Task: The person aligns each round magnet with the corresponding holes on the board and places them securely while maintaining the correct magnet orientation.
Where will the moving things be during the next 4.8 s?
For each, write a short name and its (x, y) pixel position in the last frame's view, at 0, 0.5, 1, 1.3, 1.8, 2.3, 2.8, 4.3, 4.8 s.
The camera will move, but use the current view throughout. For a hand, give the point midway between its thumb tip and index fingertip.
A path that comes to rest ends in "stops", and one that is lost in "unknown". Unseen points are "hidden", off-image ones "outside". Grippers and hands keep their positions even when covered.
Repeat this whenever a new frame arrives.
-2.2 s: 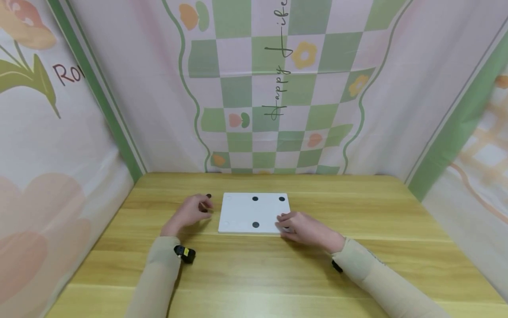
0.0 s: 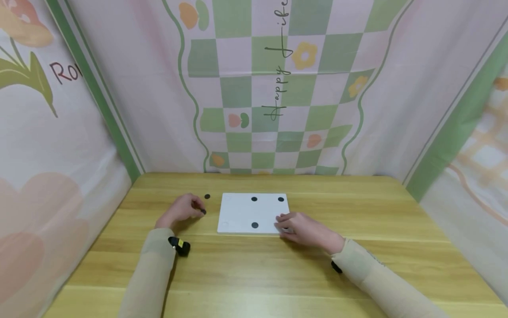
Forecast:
round black magnet: (203, 211) (205, 212) (206, 212) (207, 211) (207, 211) (208, 211) (208, 212) (218, 215) (221, 218)
left hand: (215, 212) (216, 213) (217, 214) (217, 213) (218, 213) (219, 213) (220, 214) (229, 216) (232, 218)

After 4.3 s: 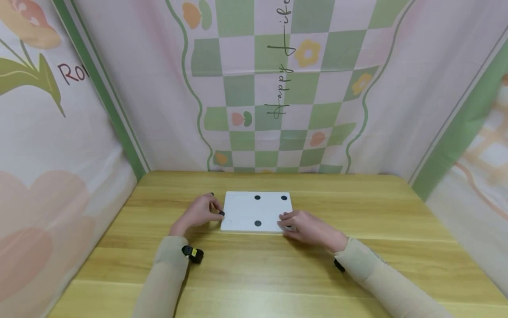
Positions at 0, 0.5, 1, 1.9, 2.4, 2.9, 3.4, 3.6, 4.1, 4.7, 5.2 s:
round black magnet: (221, 213) (224, 216) (227, 216) (229, 220) stops

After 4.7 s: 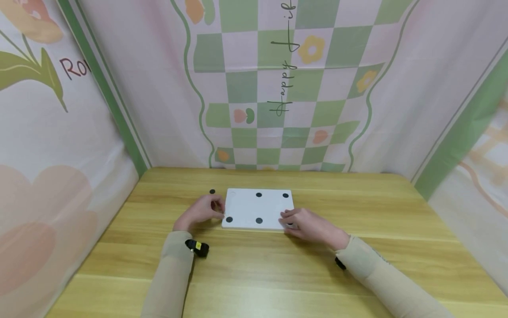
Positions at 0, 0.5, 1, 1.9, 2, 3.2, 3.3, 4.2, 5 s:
left hand: (235, 214) (228, 208) (223, 203) (220, 197) (221, 196) (223, 192) stops

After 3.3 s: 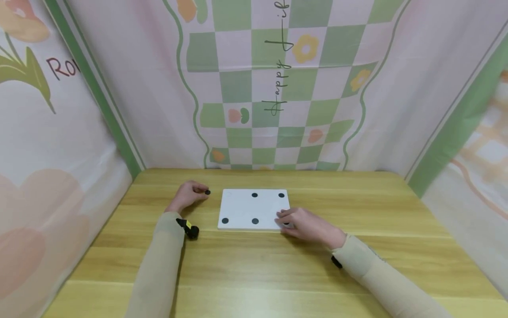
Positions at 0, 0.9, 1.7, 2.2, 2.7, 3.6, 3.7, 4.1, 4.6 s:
round black magnet: (207, 192) (208, 192) (208, 192) (208, 193) (208, 192) (211, 189) (212, 189) (214, 189) (217, 189)
left hand: (219, 192) (220, 192) (220, 193) (220, 194) (220, 194) (222, 192) (223, 191) (225, 191) (229, 191)

